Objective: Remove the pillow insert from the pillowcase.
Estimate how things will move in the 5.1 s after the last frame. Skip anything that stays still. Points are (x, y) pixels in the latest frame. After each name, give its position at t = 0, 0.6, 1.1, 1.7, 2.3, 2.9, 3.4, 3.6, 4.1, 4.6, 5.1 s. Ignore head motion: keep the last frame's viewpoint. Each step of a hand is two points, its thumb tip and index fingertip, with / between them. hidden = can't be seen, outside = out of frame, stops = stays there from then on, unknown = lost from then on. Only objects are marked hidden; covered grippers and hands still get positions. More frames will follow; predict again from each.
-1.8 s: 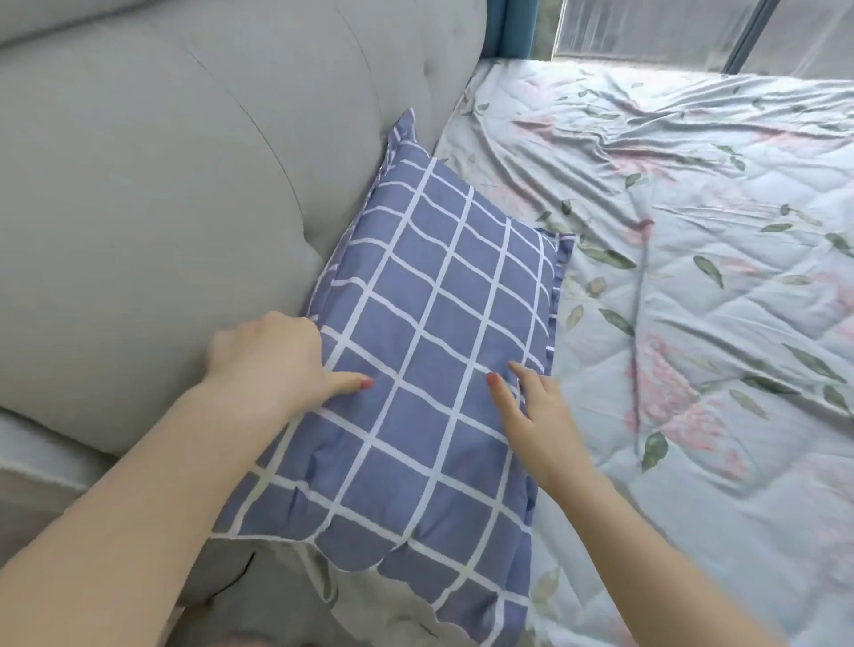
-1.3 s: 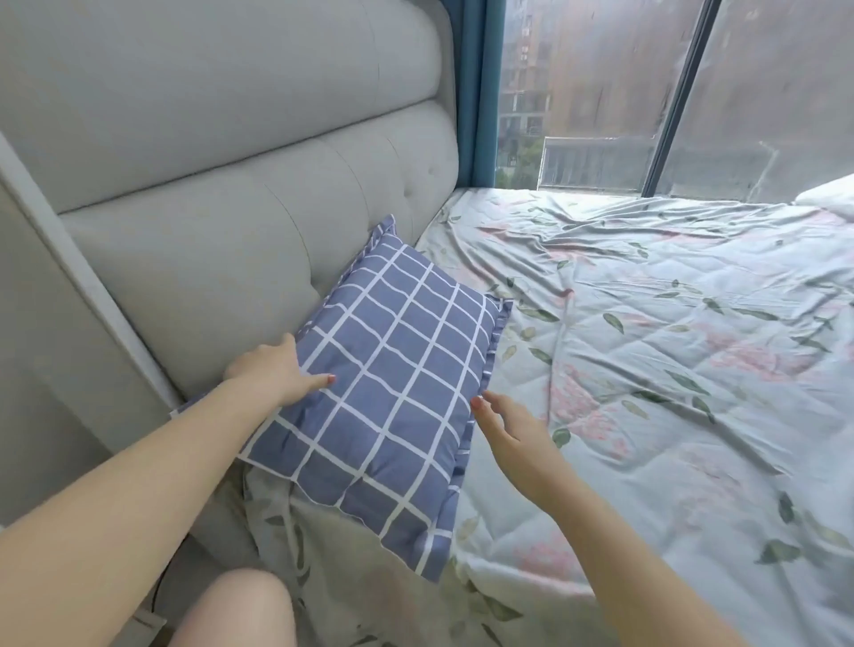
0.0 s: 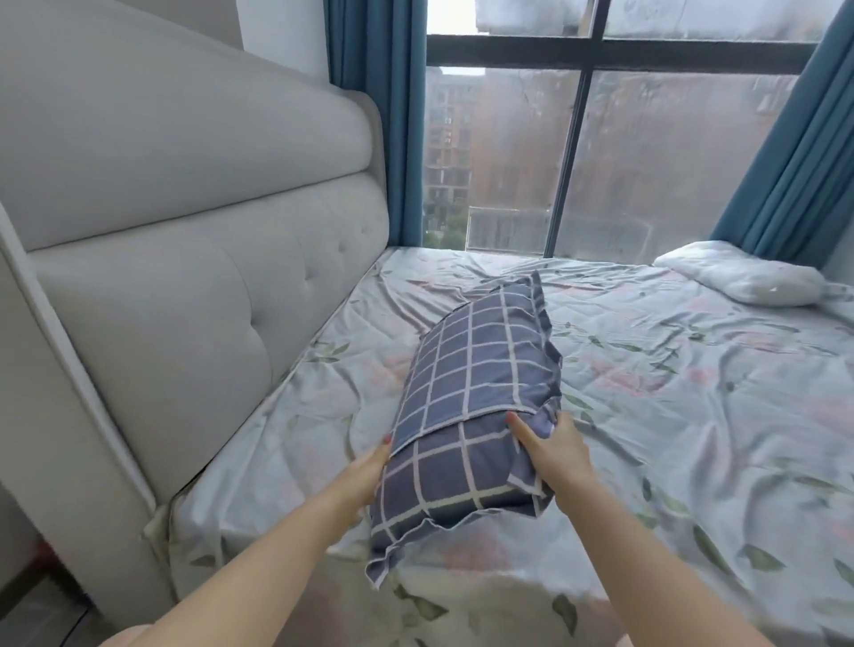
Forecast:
blue checked pillowcase: (474, 407) (429, 405) (425, 451) (423, 450) (425, 450) (423, 452) (426, 454) (429, 432) (426, 427) (424, 426) (434, 425)
left hand: (389, 433)/(394, 452) (355, 404)/(349, 403) (351, 455)/(313, 462) (389, 473)/(393, 440) (386, 443)/(385, 449) (375, 443)/(372, 443) (395, 450)/(388, 432) (438, 464)/(436, 453) (479, 467)/(484, 467) (486, 461)/(487, 470) (466, 447)/(468, 452)
right hand: (506, 408)/(543, 407) (487, 437)/(504, 414) (501, 459)/(516, 445) (460, 477)/(463, 457) (471, 453)/(470, 458) (478, 461)/(475, 456) (485, 457)/(483, 460) (500, 460)/(497, 460) (510, 494)/(511, 491) (515, 489)/(508, 494) (506, 460)/(504, 466)

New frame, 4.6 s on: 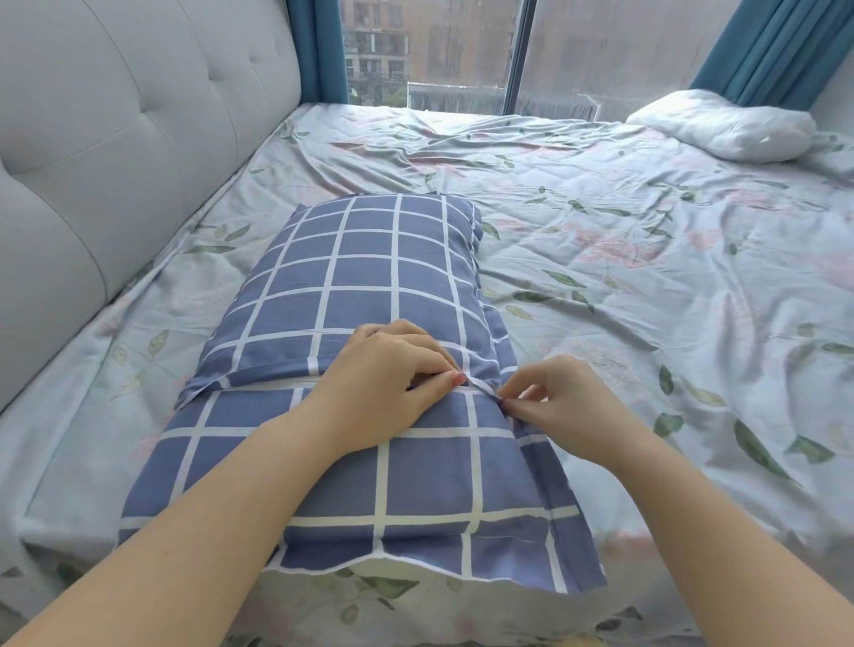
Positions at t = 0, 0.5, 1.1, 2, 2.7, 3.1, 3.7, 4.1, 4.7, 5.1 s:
blue checked pillowcase: (360, 327) (375, 324) (376, 324) (381, 362) (335, 375) (321, 370) (311, 367) (294, 363) (306, 391) (308, 394)
left hand: (463, 372)/(464, 383) (429, 352)/(432, 360) (416, 348)/(421, 353) (366, 360)/(377, 360) (236, 380)/(231, 360) (206, 406)/(215, 388) (187, 386)/(188, 396) (198, 336)/(208, 357) (192, 442)/(196, 449) (171, 416)/(208, 443)
right hand: (505, 405)/(497, 415) (493, 366)/(490, 375) (488, 360)/(486, 368) (503, 374)/(503, 373) (391, 359)/(396, 365) (316, 372)/(332, 368) (289, 365)/(303, 373) (320, 333)/(339, 355) (322, 394)/(340, 400) (338, 378)/(346, 380)

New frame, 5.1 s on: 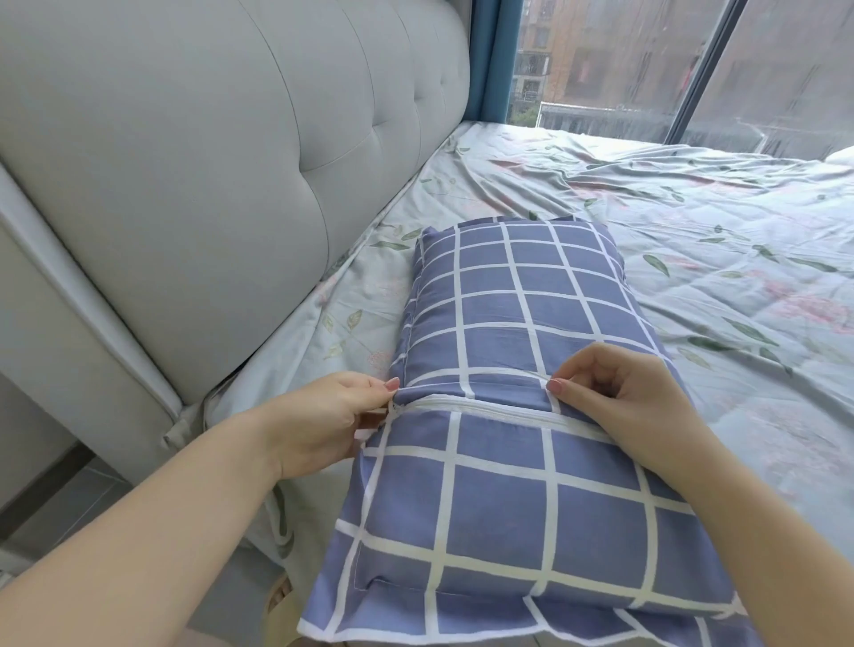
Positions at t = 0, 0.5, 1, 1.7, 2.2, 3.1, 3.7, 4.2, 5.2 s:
blue checked pillowcase: (514, 394) (511, 400) (530, 373) (546, 365) (538, 371) (521, 393) (545, 406) (556, 402) (557, 400)
left hand: (397, 384)/(413, 414) (386, 385)/(396, 412) (408, 381)/(426, 382) (428, 352)/(444, 351) (405, 356)/(406, 353) (387, 379)/(381, 376) (499, 381)/(492, 375) (559, 396)/(542, 436) (543, 417)/(513, 445)
right hand: (547, 385)/(556, 389) (561, 376)/(575, 380) (446, 396)/(454, 382) (454, 362)/(452, 378) (463, 359)/(466, 385) (604, 380)/(606, 413) (638, 398)/(651, 437) (607, 411)/(622, 444) (729, 432)/(729, 468)

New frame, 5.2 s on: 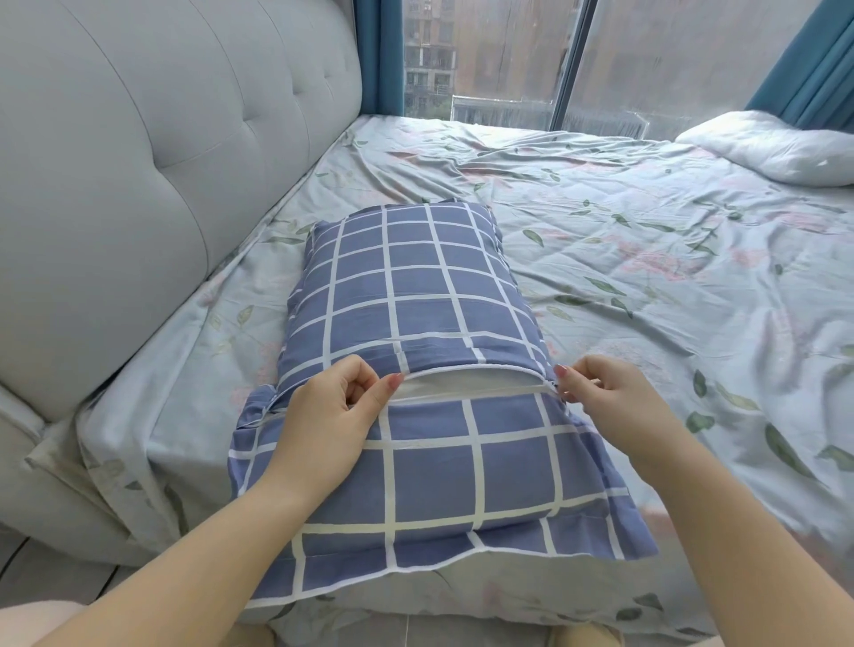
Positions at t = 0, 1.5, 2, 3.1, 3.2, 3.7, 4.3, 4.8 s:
blue checked pillowcase: (416, 358) (399, 357) (389, 352) (390, 346) (386, 342) (383, 328) (368, 317) (374, 334)
white pillow insert: (467, 383) (467, 383) (467, 383) (379, 403) (378, 400) (380, 388) (386, 384) (337, 425)
left hand: (396, 371)/(376, 401) (329, 363)/(323, 397) (300, 395)/(300, 408) (304, 372)/(312, 417) (302, 373)/(309, 424) (283, 382)/(287, 439) (263, 395)/(270, 443) (274, 379)/(276, 434)
right hand: (557, 364)/(561, 393) (516, 337)/(495, 373) (439, 385)/(436, 432) (415, 373)/(437, 391) (411, 364)/(430, 382) (418, 314)/(424, 331) (443, 294)/(443, 311) (320, 413)/(342, 387)

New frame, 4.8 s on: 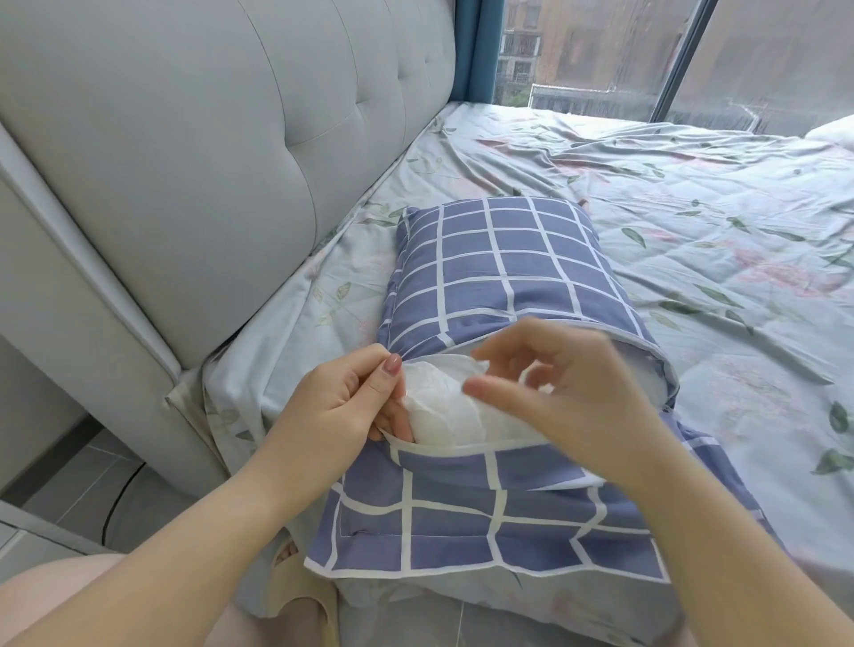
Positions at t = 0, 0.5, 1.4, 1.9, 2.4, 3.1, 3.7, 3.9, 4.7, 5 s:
blue checked pillowcase: (504, 320) (506, 317) (512, 316) (516, 310) (520, 305) (526, 309) (528, 313) (528, 317) (531, 283) (540, 261)
white pillow insert: (460, 407) (470, 398) (479, 404) (490, 382) (513, 376) (552, 414) (538, 405) (538, 408) (505, 372) (511, 355)
left hand: (405, 354)/(399, 407) (389, 351)/(401, 374) (467, 394)/(407, 411) (453, 353)/(410, 389) (419, 316)/(405, 371) (532, 407)/(496, 381) (543, 479)/(543, 415) (546, 448)/(513, 437) (456, 327)/(430, 347) (435, 297)/(411, 328)
right hand: (460, 392)/(472, 369) (427, 394)/(449, 410) (467, 353)/(459, 364) (555, 374)/(529, 401) (583, 451)/(610, 467) (573, 498)/(595, 506) (574, 491)/(582, 498) (573, 487)/(581, 493) (609, 450)/(607, 454) (632, 445)/(629, 456)

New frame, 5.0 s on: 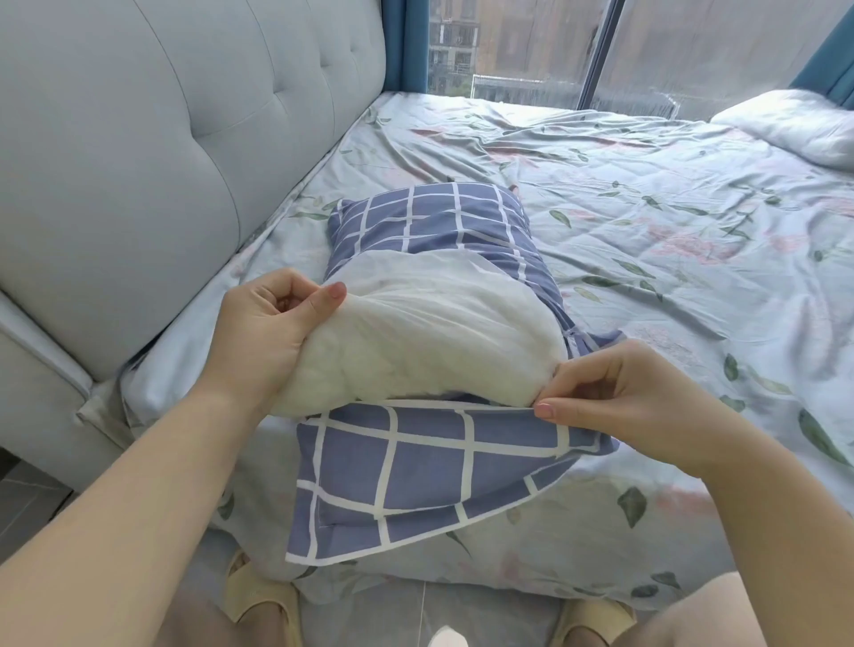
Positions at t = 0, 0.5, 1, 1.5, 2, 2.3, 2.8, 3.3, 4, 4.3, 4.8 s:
blue checked pillowcase: (440, 240) (442, 238) (442, 241) (435, 257) (439, 266) (435, 270) (431, 271) (438, 269) (434, 270) (435, 275) (428, 273)
white pillow insert: (427, 334) (446, 328) (447, 340) (444, 375) (442, 425) (442, 425) (428, 434) (418, 439) (423, 465) (432, 475) (423, 474)
left hand: (346, 283)/(327, 315) (491, 404)/(481, 337) (469, 349)/(430, 364) (474, 396)/(449, 408) (338, 302)/(351, 325) (363, 333)/(384, 348) (372, 354)/(364, 335) (354, 324)/(340, 328) (354, 309)/(349, 319) (328, 307)/(343, 333) (312, 283)/(309, 311)
right hand: (535, 406)/(534, 416) (524, 398)/(522, 401) (526, 404)/(524, 409) (643, 290)/(572, 360) (617, 282)/(564, 327) (448, 377)/(443, 361) (380, 424)/(420, 398) (409, 388)/(479, 404) (405, 351)/(413, 367) (351, 360)/(348, 377) (372, 308)/(426, 365)

